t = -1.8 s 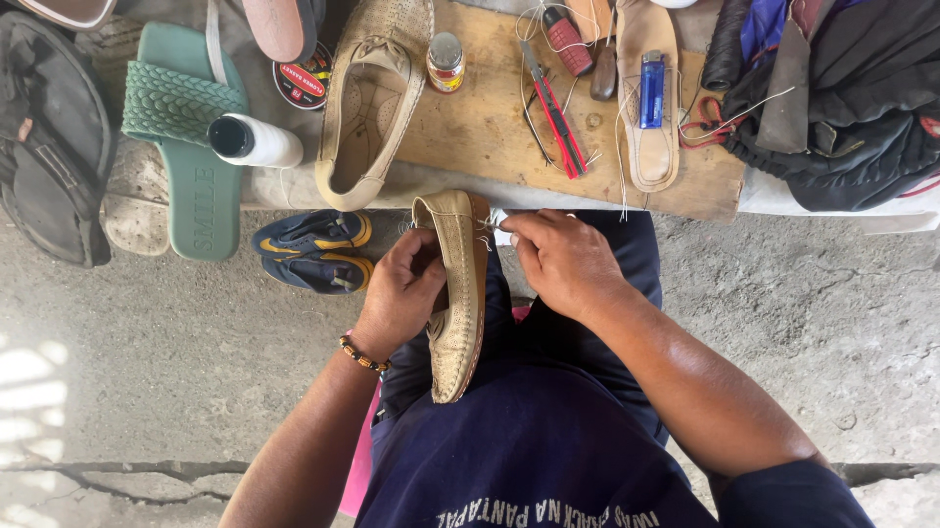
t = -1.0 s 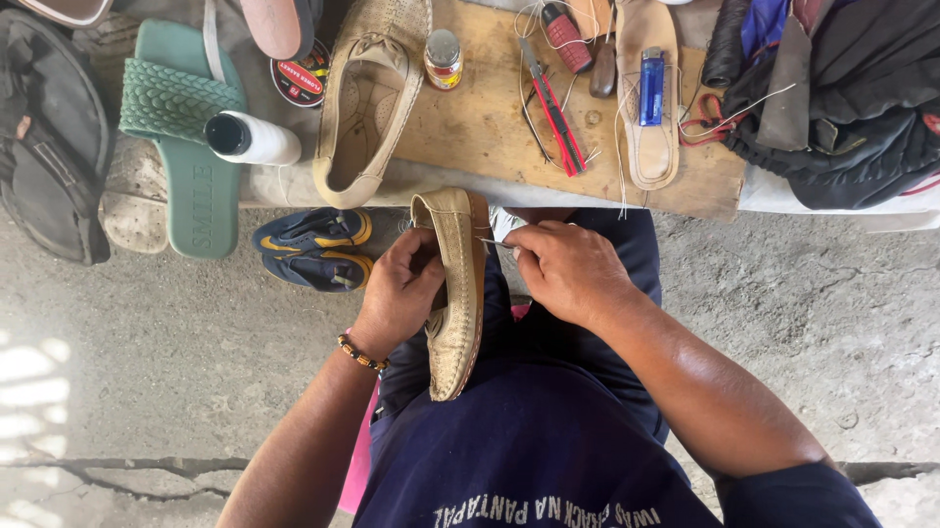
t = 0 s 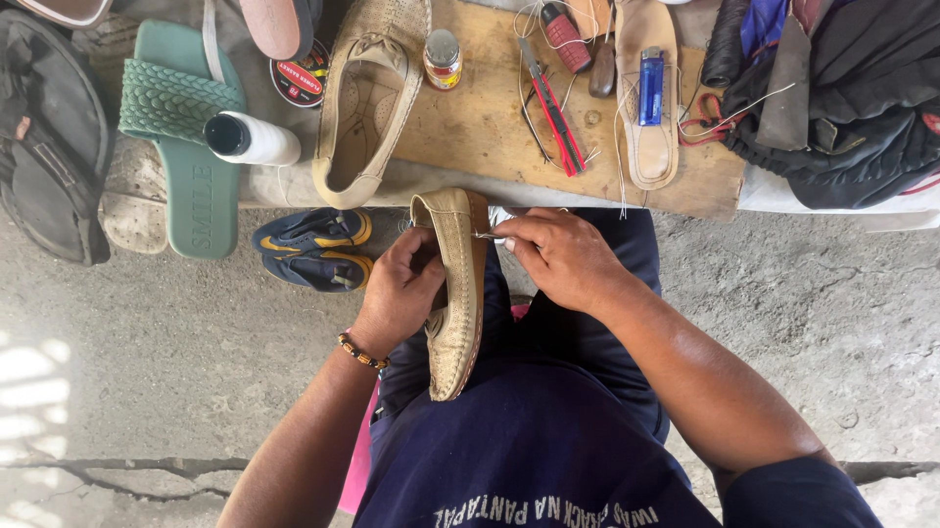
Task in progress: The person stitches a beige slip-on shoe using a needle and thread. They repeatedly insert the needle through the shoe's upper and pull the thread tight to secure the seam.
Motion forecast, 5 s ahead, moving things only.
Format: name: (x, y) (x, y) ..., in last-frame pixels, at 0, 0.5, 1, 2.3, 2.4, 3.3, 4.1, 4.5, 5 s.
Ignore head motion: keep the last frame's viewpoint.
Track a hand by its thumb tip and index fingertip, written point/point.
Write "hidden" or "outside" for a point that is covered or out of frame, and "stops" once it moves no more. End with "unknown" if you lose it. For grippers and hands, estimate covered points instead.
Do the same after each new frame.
wooden-handled stitching awl: (504, 236) (508, 241) (679, 244) (503, 243) (505, 248) (532, 281) (511, 267) (512, 267) (505, 257)
white stitching thread: (482, 235) (484, 235) (561, 198) (423, 238) (423, 238) (478, 246) stops
left hand: (445, 256)/(446, 244) (444, 256)/(446, 244) (437, 263)/(449, 248) (412, 242)/(389, 255) (389, 240)/(366, 255) (476, 270)/(469, 249) (462, 279)/(460, 261) (465, 278)/(462, 261) (462, 276)/(463, 269)
right hand: (511, 238)/(496, 231) (519, 241)/(506, 238) (716, 211)/(691, 158) (461, 258)/(504, 252) (470, 257)/(508, 256) (519, 300)/(507, 286) (528, 280)/(502, 255) (533, 280)/(506, 257) (533, 267)/(499, 255)

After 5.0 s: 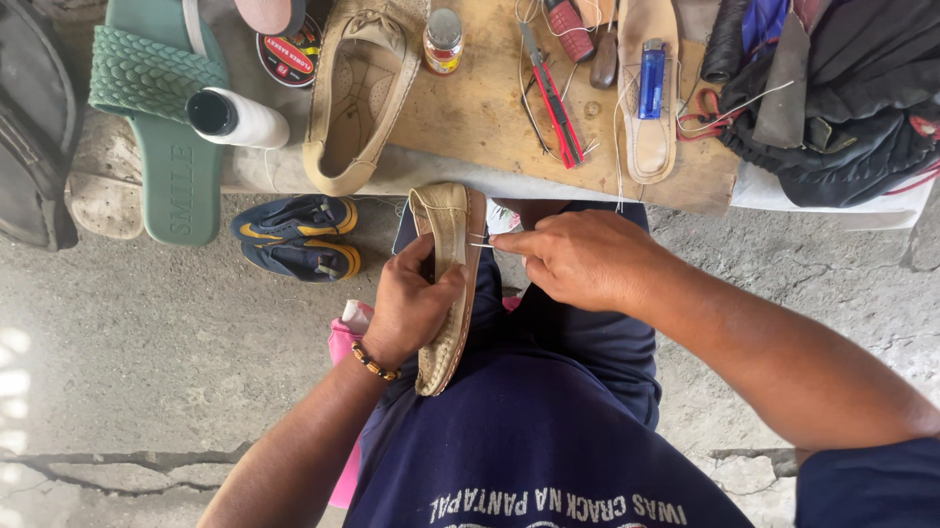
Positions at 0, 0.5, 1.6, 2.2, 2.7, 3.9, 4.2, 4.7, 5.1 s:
wooden-handled stitching awl: (502, 248) (483, 244) (493, 240) (502, 244) (564, 260) (507, 254) (518, 238) (516, 237) (508, 238)
white stitching thread: (477, 236) (477, 236) (425, 283) (440, 244) (527, 223) (411, 254) (421, 251) (496, 235) (491, 239)
left hand: (456, 266)/(457, 259) (451, 268)/(444, 255) (404, 262)/(415, 269) (444, 256)/(456, 242) (472, 254)/(446, 190) (342, 253)/(332, 269) (445, 249)/(421, 226) (461, 266)/(453, 271) (461, 268)/(452, 270)
right hand: (531, 258)/(495, 245) (506, 256)/(471, 239) (498, 246)/(508, 248) (478, 243)/(524, 251) (559, 207)/(563, 235) (472, 278)/(493, 274) (523, 245)/(520, 240) (520, 241)/(508, 231) (523, 243)/(508, 238)

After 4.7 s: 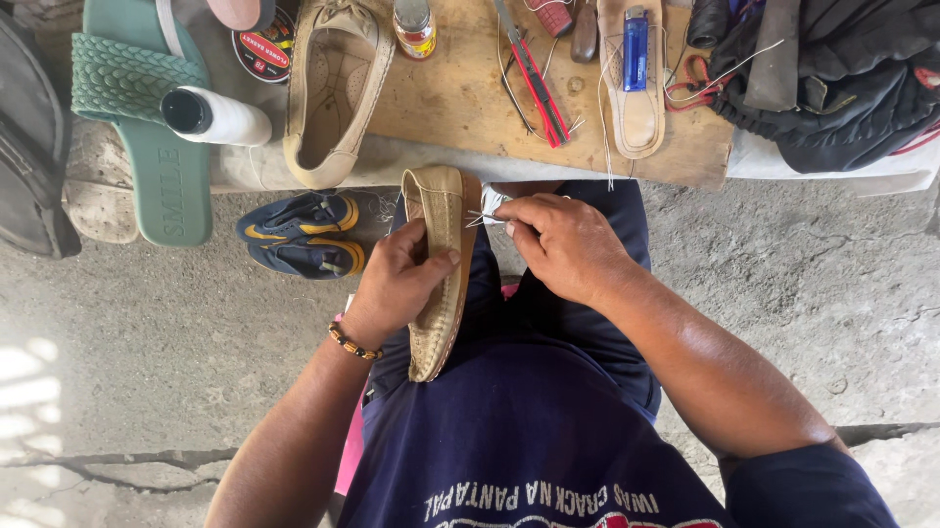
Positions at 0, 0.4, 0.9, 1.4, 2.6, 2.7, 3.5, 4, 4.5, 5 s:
wooden-handled stitching awl: (502, 220) (495, 222) (498, 228) (500, 229) (533, 264) (531, 257) (624, 251) (505, 236) (551, 274) (500, 228)
white stitching thread: (479, 219) (475, 223) (476, 216) (476, 220) (521, 206) (497, 217) (522, 193) (469, 210) (489, 217) (475, 221)
left hand: (451, 252)/(444, 258) (450, 254)/(443, 258) (453, 250)/(446, 251) (455, 253)/(448, 248) (458, 243)/(456, 231) (445, 242)/(445, 232) (447, 239)/(447, 226) (445, 242)/(443, 230) (446, 241)/(446, 230) (416, 246)/(398, 262)
right hand: (507, 224)/(495, 214) (511, 226)/(495, 222) (516, 233)/(500, 226) (516, 234)/(501, 229) (527, 213)/(518, 236) (514, 226)/(507, 249) (621, 184)/(614, 148) (484, 220)/(477, 184) (557, 181)/(563, 232) (452, 250)/(498, 233)

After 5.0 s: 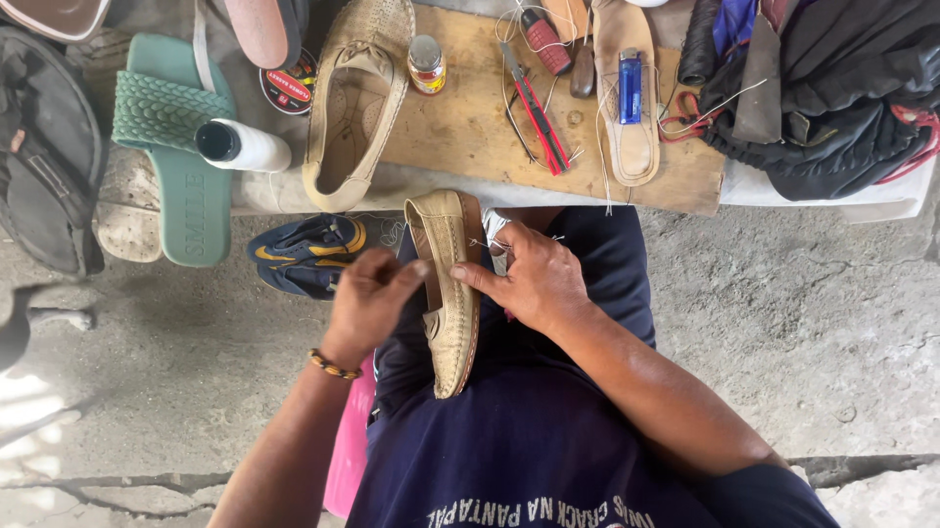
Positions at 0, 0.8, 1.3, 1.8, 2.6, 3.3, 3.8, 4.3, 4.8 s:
beige slip-on loafer: (449, 290) (450, 290) (442, 290) (443, 291) (445, 292) (446, 291) (443, 293) (443, 291) (474, 298)
wooden-handled stitching awl: (502, 251) (557, 321) (499, 272) (498, 274) (486, 260) (481, 257) (478, 259) (491, 249) (553, 275)
white stitching thread: (479, 243) (470, 253) (470, 253) (470, 253) (470, 253) (420, 253) (402, 234) (421, 258) (518, 251)
left hand: (422, 268)/(405, 283) (462, 264)/(439, 255) (453, 283)/(443, 270) (458, 283)/(448, 267) (449, 282)/(445, 280) (436, 266)/(428, 251) (408, 261)/(423, 256) (436, 277)/(454, 256) (463, 300)/(439, 237)
right hand: (457, 271)/(500, 255) (529, 273)/(523, 263) (513, 292)/(491, 259) (512, 284)/(491, 260) (512, 266)/(484, 259) (506, 265)/(479, 253) (481, 266)/(492, 263) (466, 260)/(523, 252) (543, 224)/(544, 242)

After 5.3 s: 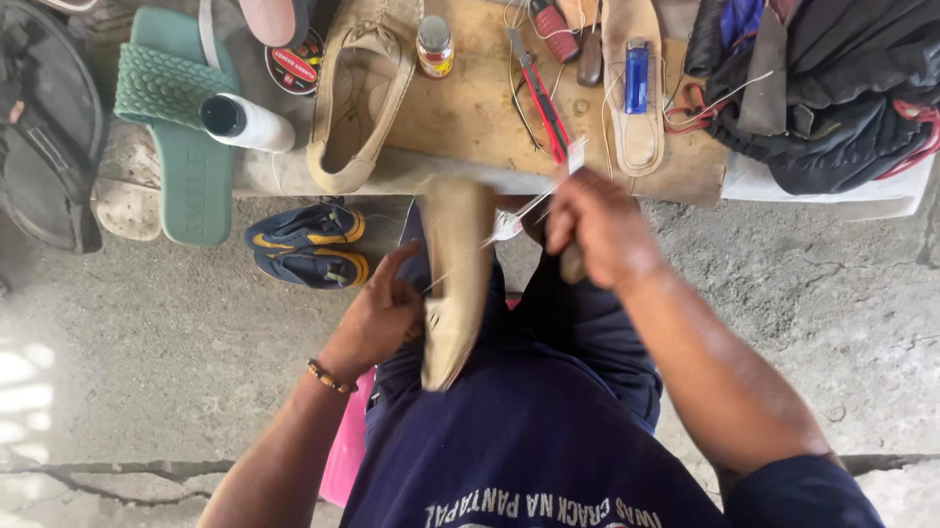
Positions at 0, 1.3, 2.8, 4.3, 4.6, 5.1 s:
beige slip-on loafer: (454, 282) (444, 298) (449, 278) stops
wooden-handled stitching awl: (573, 235) (559, 201) (500, 228) (536, 224) (530, 269) (492, 235)
white stitching thread: (517, 216) (493, 229) (474, 225) stops
left hand: (418, 312)/(419, 255) (460, 285)/(461, 301) (392, 262)/(381, 247) (416, 260)/(409, 269) (389, 256)/(390, 275) (430, 244)/(417, 246)
right hand: (560, 186)/(557, 211) (546, 181)/(550, 222) (507, 235)/(499, 229) (528, 237)/(519, 205) (502, 228)/(508, 251) (449, 257)/(497, 249)

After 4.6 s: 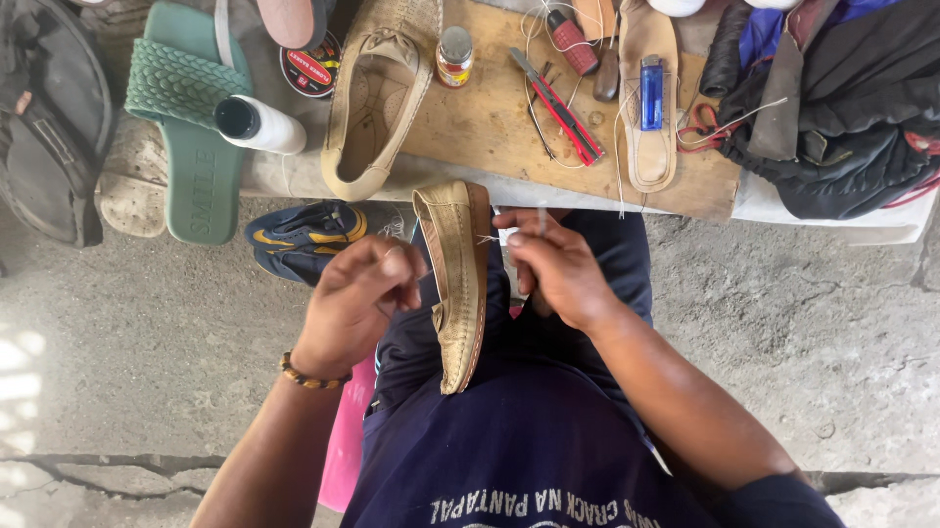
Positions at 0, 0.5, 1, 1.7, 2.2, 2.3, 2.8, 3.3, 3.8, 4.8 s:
wooden-handled stitching awl: (540, 279) (504, 242) (507, 249) (542, 296) (510, 270) (511, 270) (509, 268) (501, 263) (485, 262) (491, 258)
white stitching thread: (489, 239) (490, 239) (424, 233) (485, 252) (485, 252) (485, 252) (485, 252) (485, 252) (485, 252) (435, 236)
left hand: (401, 261)/(400, 280) (439, 248)/(425, 250) (400, 230)/(375, 239) (473, 281)/(466, 267) (468, 282)/(462, 258) (461, 271)/(462, 257) (450, 262)/(458, 253) (467, 270)/(462, 260) (466, 272)/(459, 264) (386, 256)/(389, 265)
right hand: (514, 236)/(518, 260) (460, 264)/(507, 257) (475, 264)/(498, 250) (551, 303)/(531, 283) (530, 286)/(511, 262) (531, 285)/(511, 261) (533, 284)/(511, 261) (542, 275)/(506, 260) (520, 273)/(479, 258) (493, 261)/(497, 262)

